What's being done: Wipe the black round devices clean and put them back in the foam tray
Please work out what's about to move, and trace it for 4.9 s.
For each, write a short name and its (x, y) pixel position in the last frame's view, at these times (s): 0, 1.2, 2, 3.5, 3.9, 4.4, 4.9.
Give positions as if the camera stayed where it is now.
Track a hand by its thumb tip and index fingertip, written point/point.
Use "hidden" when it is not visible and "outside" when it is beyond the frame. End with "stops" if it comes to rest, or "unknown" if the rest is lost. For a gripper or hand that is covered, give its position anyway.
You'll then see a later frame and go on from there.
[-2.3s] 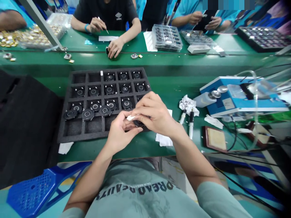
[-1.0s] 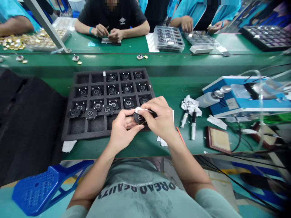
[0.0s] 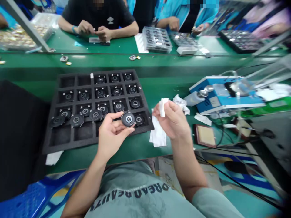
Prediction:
black round watch device: (129, 119) (127, 118) (126, 119) (130, 123) (132, 124) (131, 127) hidden
small folded white wipe: (163, 107) (207, 90) (133, 116) (127, 117) (129, 119) (126, 125) (125, 127)
left hand: (137, 128)/(122, 116) (134, 127)/(122, 114) (133, 128)/(122, 114) (136, 132)/(130, 117) stops
right hand: (162, 104)/(160, 109) (197, 86)/(209, 96) (133, 115)/(132, 117) (128, 116)/(126, 119) (128, 119)/(128, 121) (128, 120)/(126, 123) (126, 122)/(125, 126)

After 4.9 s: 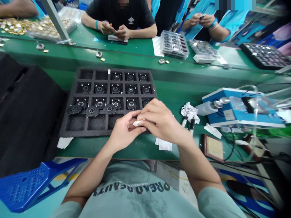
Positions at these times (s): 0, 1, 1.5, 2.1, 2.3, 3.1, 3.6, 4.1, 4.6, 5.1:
black round watch device: hidden hidden (142, 116) (143, 116) (142, 116) (144, 118) (143, 124) (144, 119) stops
small folded white wipe: (137, 124) (138, 120) (166, 112) (164, 113) (155, 117) (147, 111) (139, 121) (166, 114) (160, 118) (150, 118)
left hand: (149, 130)/(144, 114) (150, 129)/(139, 113) (149, 127)/(137, 113) (148, 126)/(137, 112) (148, 126)/(137, 112) (149, 128)/(138, 115) (151, 132)/(142, 118) (150, 130)/(139, 115) stops
right hand: (140, 119)/(137, 122) (142, 118)/(139, 121) (166, 112)/(167, 115) (165, 113)/(166, 115) (156, 117)/(157, 120) (148, 112)/(147, 115) (142, 118)/(139, 121) (166, 114)/(167, 117) (161, 118)/(161, 121) (152, 116)/(151, 120)

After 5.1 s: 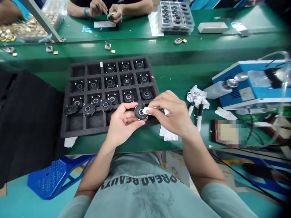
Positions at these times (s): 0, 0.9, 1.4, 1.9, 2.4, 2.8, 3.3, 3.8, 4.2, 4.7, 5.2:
small folded white wipe: (147, 111) (164, 104) (153, 114) (140, 113) (140, 114) (140, 114) (154, 101) (137, 109) (137, 109) (140, 108) (143, 110)
left hand: (147, 123)/(137, 107) (146, 121)/(135, 107) (148, 122)/(136, 108) (143, 119)/(136, 109) (142, 118)/(135, 110) (139, 119)/(131, 114) (148, 121)/(135, 108) (147, 123)/(138, 110) (147, 123)/(138, 110) (147, 124)/(138, 110) (147, 122)/(134, 109)
right hand: (149, 108)/(148, 112) (164, 104)/(164, 108) (154, 112)/(154, 115) (144, 114)/(143, 118) (142, 114)/(143, 118) (141, 111)/(142, 116) (156, 101)/(155, 106) (140, 105)/(143, 112) (140, 106)/(144, 112) (143, 105)/(146, 110) (146, 109)/(148, 114)

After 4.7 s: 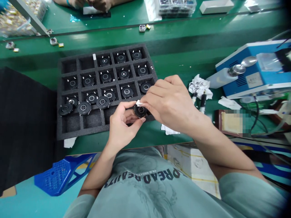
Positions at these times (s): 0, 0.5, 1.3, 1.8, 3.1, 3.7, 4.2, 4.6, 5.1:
black round watch device: (140, 110) (139, 108) (139, 109) (138, 108) (136, 107) (136, 108) (138, 108) (125, 106) (133, 109)
small folded white wipe: (139, 104) (143, 105) (139, 111) (162, 93) (157, 103) (158, 87) (137, 99) (169, 73) (150, 71)
left hand: (147, 120)/(137, 105) (147, 118)/(133, 104) (150, 120)/(135, 105) (146, 118)/(133, 104) (145, 118)/(131, 103) (144, 118)/(132, 102) (145, 119)/(133, 104) (133, 115)/(118, 101) (136, 115)/(131, 103)
right hand: (143, 100)/(145, 105) (145, 104)/(148, 109) (143, 109)/(141, 113) (161, 91)/(162, 95) (156, 103)/(157, 104) (160, 86)/(160, 90) (142, 98)/(140, 102) (172, 71)/(171, 75) (155, 68)/(154, 62)

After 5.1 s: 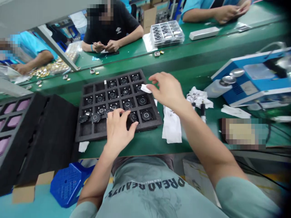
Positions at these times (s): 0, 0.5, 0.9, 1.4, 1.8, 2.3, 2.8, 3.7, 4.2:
black round watch device: (110, 114) (111, 114) (108, 111) (105, 106) (133, 109) (130, 112) (132, 114) (133, 118) (131, 114)
large stained white cloth: (172, 125) (172, 125) (172, 125) (176, 118) (171, 113) (141, 106) (136, 108) (123, 110) (129, 104)
left hand: (135, 123)/(131, 113) (107, 121)/(105, 110) (108, 115)/(105, 108) (108, 114)/(102, 100) (138, 117)/(127, 104) (136, 120)/(125, 110) (137, 121)/(127, 113) (138, 123)/(132, 116) (132, 117)/(130, 110)
right hand: (148, 86)/(147, 83) (187, 103)/(187, 104) (181, 111)/(181, 116) (181, 107)/(182, 111) (181, 107)/(176, 108) (141, 115)/(139, 113) (137, 117)/(134, 116) (138, 112)/(136, 113) (145, 98)/(146, 101)

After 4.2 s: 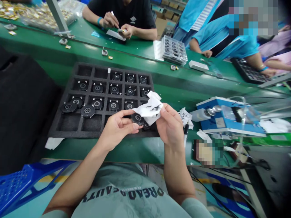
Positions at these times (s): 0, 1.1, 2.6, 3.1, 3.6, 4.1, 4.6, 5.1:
large stained white cloth: (150, 110) (146, 117) (134, 114) (142, 117) (144, 119) (163, 112) (167, 115) (168, 118)
left hand: (142, 124)/(135, 113) (139, 129)/(131, 112) (140, 127)/(130, 115) (143, 132)/(131, 115) (143, 131)/(130, 115) (142, 130)/(129, 115) (142, 130)/(130, 114) (144, 130)/(133, 115)
right hand: (160, 107)/(156, 109) (155, 119)/(151, 121) (142, 115)/(139, 121) (150, 120)/(146, 124) (150, 124)/(147, 125) (183, 105)/(178, 108) (188, 106)/(186, 111) (188, 109)/(184, 111)

